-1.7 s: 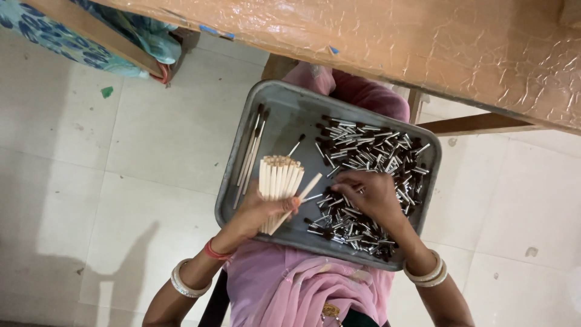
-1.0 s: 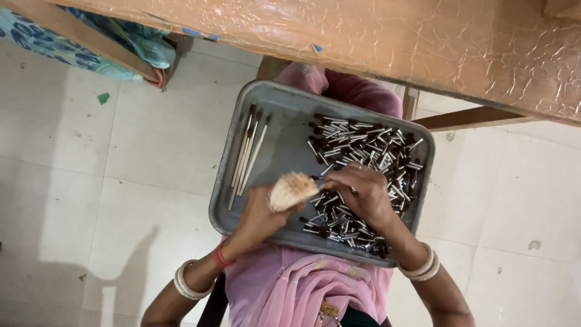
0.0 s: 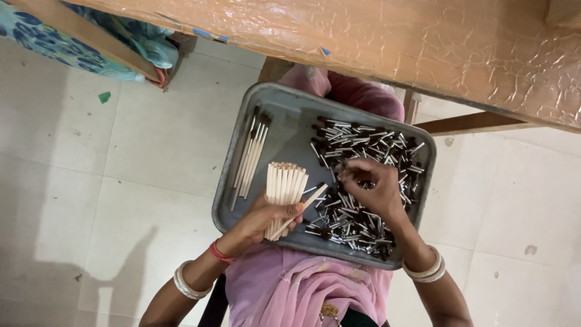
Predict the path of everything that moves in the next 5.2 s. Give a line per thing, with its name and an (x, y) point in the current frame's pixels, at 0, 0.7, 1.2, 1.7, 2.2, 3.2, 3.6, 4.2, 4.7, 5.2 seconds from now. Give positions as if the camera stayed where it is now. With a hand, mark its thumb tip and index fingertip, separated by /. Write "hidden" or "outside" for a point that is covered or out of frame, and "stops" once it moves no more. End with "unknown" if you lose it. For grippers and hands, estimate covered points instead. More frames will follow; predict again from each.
bundle of wooden handles: (284, 193) (289, 195) (266, 177) (285, 193) (287, 197) (263, 160) (266, 179) (283, 195) (284, 197) (292, 193)
paintbrush with wooden handle: (301, 209) (314, 205) (289, 159) (272, 146) stops
paintbrush with wooden handle: hidden hidden hidden (299, 206) (311, 204) (261, 168) (269, 161) stops
paintbrush with wooden handle: hidden hidden hidden hidden hidden hidden hidden (300, 202) (310, 207) (310, 192)
left hand: (302, 206)/(303, 200) (305, 209)/(305, 209) (274, 184)/(271, 167) (303, 206)/(302, 202) (304, 209)/(306, 202) (261, 171)/(258, 158) (283, 186)/(283, 172) (297, 209)/(296, 199) (299, 212)/(299, 209) (289, 213)/(293, 199)
right hand: (344, 181)/(341, 171) (343, 179)/(339, 172) (318, 160)/(317, 147) (337, 164)/(337, 156) (339, 173)/(334, 171) (300, 210)/(291, 201) (330, 162)/(320, 152) (342, 182)/(331, 173) (351, 178)/(347, 171) (336, 179)/(331, 173)

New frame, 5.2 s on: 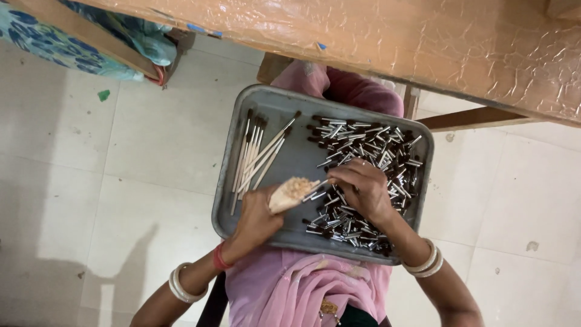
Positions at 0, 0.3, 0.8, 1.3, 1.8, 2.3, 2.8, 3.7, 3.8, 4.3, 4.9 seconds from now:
bundle of wooden handles: (290, 194) (273, 184) (269, 182) (262, 183) (262, 186) (270, 191) (271, 192) (268, 187) (269, 189) (275, 192) (274, 191)
paintbrush with wooden handle: (309, 193) (287, 167) (288, 175) (288, 175) hidden hidden hidden hidden hidden hidden hidden
paintbrush with wooden handle: hidden hidden (288, 191) (287, 192) (288, 194) (300, 198) (298, 200) (273, 156) hidden hidden hidden
paintbrush with wooden handle: hidden hidden hidden hidden hidden hidden hidden (291, 198) (292, 201) (298, 205) (299, 206)
left hand: (288, 214)/(291, 200) (258, 196)/(262, 176) (287, 194)/(284, 191) (283, 193)/(280, 188) (282, 194)/(281, 193) (288, 203)/(290, 202) (289, 203)/(291, 201) (290, 200)/(288, 197) (291, 200)/(287, 188) (294, 204)/(294, 206) (294, 205)/(292, 206)
right hand: (334, 179)/(329, 173) (329, 174)/(324, 166) (325, 176)/(324, 170) (328, 176)/(327, 169) (305, 197)/(303, 187) (334, 166)/(329, 163) (328, 173)/(325, 171) (324, 198)/(323, 190) (328, 191)/(325, 178) (343, 184)/(334, 174) (341, 182)/(333, 180)

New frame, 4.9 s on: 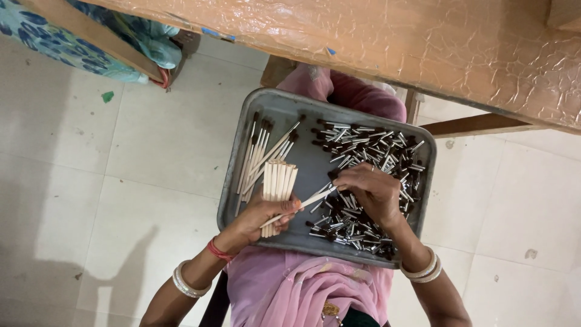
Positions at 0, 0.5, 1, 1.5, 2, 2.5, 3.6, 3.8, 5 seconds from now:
bundle of wooden handles: (278, 189) (291, 201) (288, 203) (287, 196) (287, 197) (289, 192) (288, 193) (288, 195) (278, 190)
paintbrush with wooden handle: (303, 204) (300, 181) (290, 166) (290, 166) (290, 166) (290, 166) hidden hidden hidden
paintbrush with wooden handle: hidden hidden hidden (308, 205) (313, 204) (302, 178) hidden hidden hidden
paintbrush with wooden handle: hidden hidden hidden hidden hidden hidden (307, 205) (307, 208) (294, 170)
left hand: (298, 203)/(295, 204) (288, 204)/(288, 191) (297, 213)/(304, 205) (306, 210)/(303, 206) (303, 211)/(305, 204) (276, 202)/(282, 182) (304, 203)/(306, 206) (305, 205)/(308, 211) (293, 201)/(295, 194)
right hand: (345, 180)/(338, 179) (329, 176)/(331, 160) (338, 203)/(327, 193) (355, 178)/(350, 173) (350, 178)/(347, 173) (338, 162)/(335, 153) (387, 173)/(373, 160) (387, 179)/(368, 163) (358, 146)/(358, 138)

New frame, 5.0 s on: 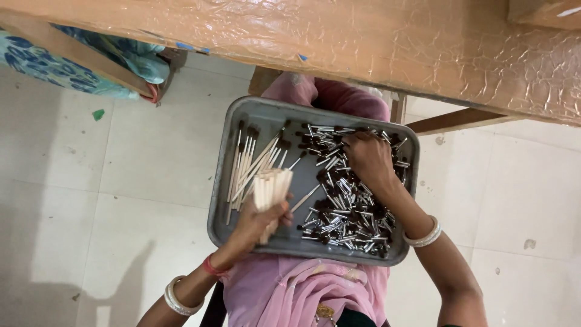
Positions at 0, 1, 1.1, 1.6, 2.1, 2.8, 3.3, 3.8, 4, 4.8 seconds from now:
bundle of wooden handles: (271, 195) (292, 208) (291, 206) (269, 189) (283, 202) (263, 189) (281, 206) (285, 204) (284, 205) (283, 197)
paintbrush with wooden handle: hidden (312, 195) (303, 191) (287, 179) hidden hidden hidden hidden hidden hidden
paintbrush with wooden handle: hidden hidden hidden (290, 193) (312, 205) (279, 166) hidden hidden hidden hidden
left hand: (286, 205)/(287, 198) (288, 219)/(292, 204) (281, 211)/(284, 194) (286, 202)/(285, 201) (299, 212)/(299, 212) (259, 198)/(260, 175) (291, 214)/(294, 201) (305, 220)/(302, 213) stops
right hand: (347, 147)/(346, 140) (333, 184)/(330, 178) (328, 178)/(325, 169) (330, 148)/(327, 140) (343, 176)/(339, 171) (336, 163)/(331, 157) (339, 175)/(328, 164) (346, 174)/(346, 170) (342, 179)/(343, 171) (335, 186)/(336, 181)

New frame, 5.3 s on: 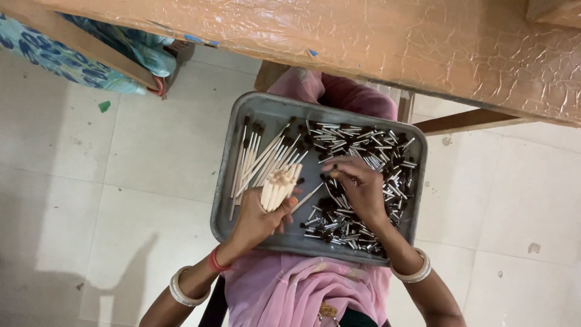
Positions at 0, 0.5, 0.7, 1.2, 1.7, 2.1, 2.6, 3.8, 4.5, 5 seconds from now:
bundle of wooden handles: (279, 188) (289, 201) (294, 202) (276, 199) (289, 203) (288, 198) (295, 202) (298, 203) (294, 204) (284, 203)
paintbrush with wooden handle: hidden (313, 201) (313, 195) (287, 184) hidden hidden hidden hidden hidden hidden
paintbrush with wooden handle: hidden hidden hidden hidden hidden (307, 207) (319, 209) hidden hidden hidden
paintbrush with wooden handle: hidden hidden hidden hidden hidden hidden hidden (326, 209) (324, 214) (291, 184)
left hand: (291, 201)/(296, 189) (305, 211)/(308, 203) (305, 218)/(306, 204) (296, 210)/(298, 195) (305, 217)/(305, 211) (306, 207)/(308, 209) (311, 215)/(313, 214) (314, 212)/(319, 228) (308, 217)/(311, 235) (272, 207)/(281, 186)
right hand: (334, 173)/(327, 167) (338, 175)/(336, 168) (332, 180)/(331, 177) (360, 158)/(358, 148) (387, 171)/(378, 166) (379, 172)/(374, 172) (348, 186)/(347, 185) (360, 183)/(356, 178) (356, 193)/(353, 192) (361, 165)/(362, 155)

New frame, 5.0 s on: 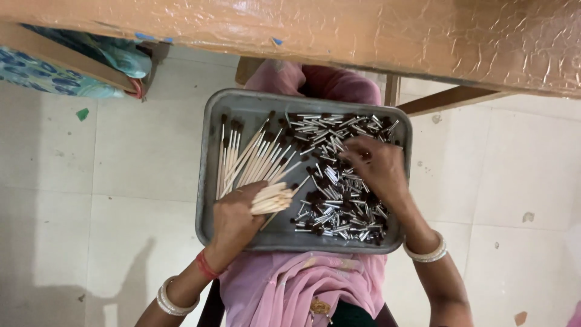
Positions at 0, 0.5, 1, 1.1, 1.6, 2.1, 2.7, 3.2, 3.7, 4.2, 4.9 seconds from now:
bundle of wooden handles: (271, 199) (279, 202) (280, 198) (282, 199) (280, 198) (284, 199) (283, 196) (255, 192) (281, 200) (287, 203) (293, 198)
paintbrush with wooden handle: hidden hidden (299, 207) (300, 207) (296, 208) (307, 204) (307, 201) (268, 200) hidden hidden hidden
paintbrush with wooden handle: hidden hidden hidden hidden hidden hidden hidden hidden hidden (307, 206) (306, 193)
left hand: (259, 205)/(267, 182) (294, 212)/(299, 205) (297, 208)/(300, 212) (296, 209)/(300, 213) (296, 206)/(298, 207) (296, 209)/(302, 214) (293, 218)/(297, 206) (257, 200)/(258, 173) (295, 211)/(298, 202) (302, 214)/(305, 206) (291, 210)/(298, 201)
right hand: (346, 153)/(347, 143) (367, 152)/(369, 146) (334, 182)/(329, 175) (333, 178)/(326, 177) (338, 172)/(333, 165) (329, 176)/(324, 174) (329, 179)/(326, 179) (356, 172)/(353, 156) (355, 175)/(351, 169) (339, 176)/(331, 174) (329, 173)/(323, 172)

